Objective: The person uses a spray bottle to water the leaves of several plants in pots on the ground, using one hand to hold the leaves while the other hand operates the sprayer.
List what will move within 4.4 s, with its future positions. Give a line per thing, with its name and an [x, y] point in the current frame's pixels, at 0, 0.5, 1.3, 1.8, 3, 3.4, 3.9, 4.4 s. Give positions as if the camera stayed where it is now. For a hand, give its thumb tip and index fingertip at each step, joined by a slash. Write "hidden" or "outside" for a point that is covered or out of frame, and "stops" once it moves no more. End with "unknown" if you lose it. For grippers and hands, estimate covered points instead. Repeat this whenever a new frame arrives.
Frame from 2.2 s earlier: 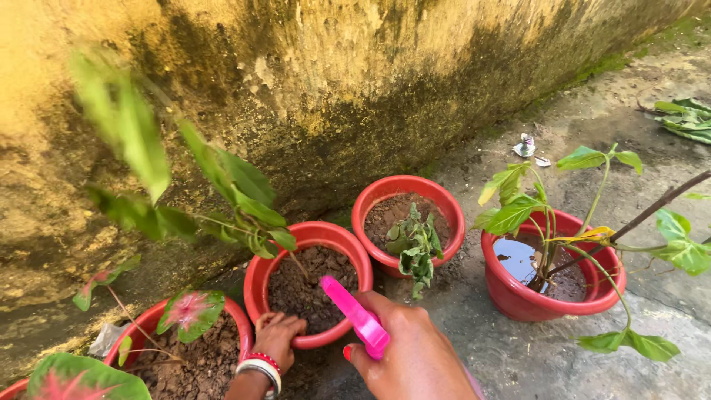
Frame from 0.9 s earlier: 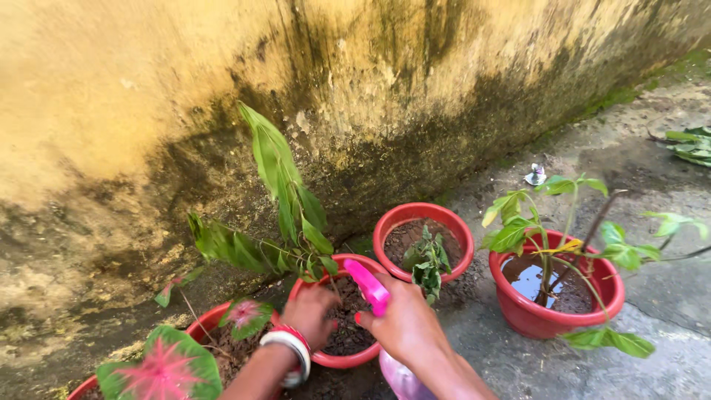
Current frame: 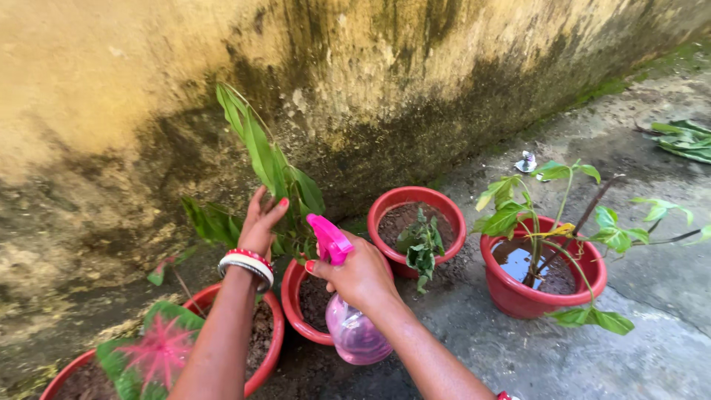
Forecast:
pink spray bottle: [349, 298] [370, 280] [398, 277] [395, 288] [356, 325] [355, 327] [346, 328] [372, 322]
red pot with long-leaved plant: [331, 293] [331, 293] [334, 285] [345, 327] [350, 353] stops
left hand: [285, 204]/[264, 185] [312, 241]/[279, 218] [343, 336]/[346, 335] [359, 386]/[360, 374] [273, 261]/[275, 247] [271, 252]/[273, 246] [251, 252]/[260, 244] [253, 248]/[255, 240]
right hand: [309, 268]/[321, 255] [334, 252]/[344, 244] [364, 251]/[371, 241] [357, 263]/[365, 252] [308, 298]/[321, 291] [305, 296]/[318, 289] [295, 295]/[313, 279] [321, 290]/[338, 288]

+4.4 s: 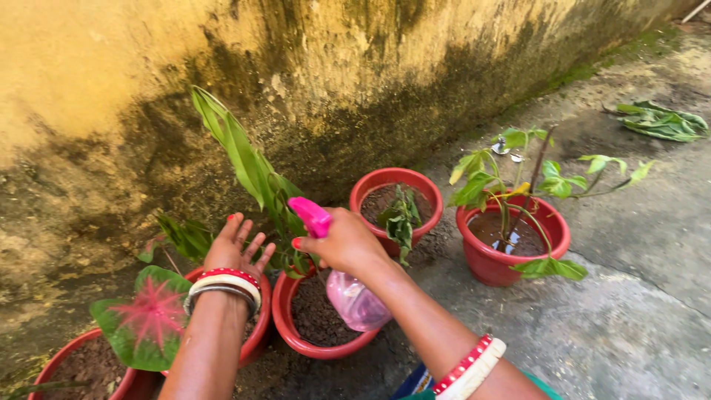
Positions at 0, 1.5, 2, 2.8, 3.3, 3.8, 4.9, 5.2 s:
pink spray bottle: [345, 271] [349, 257] [349, 257] [354, 251] [365, 240] [364, 251] [362, 269] [365, 268]
left hand: [236, 216]/[238, 213] [257, 206]/[273, 210] stops
right hand: [298, 244]/[314, 243] [303, 233]/[313, 225] [308, 235]/[309, 222] [319, 220]/[313, 207] [341, 188]/[348, 197] [329, 197]/[325, 203] [307, 236]/[312, 229] [311, 236]/[313, 227]

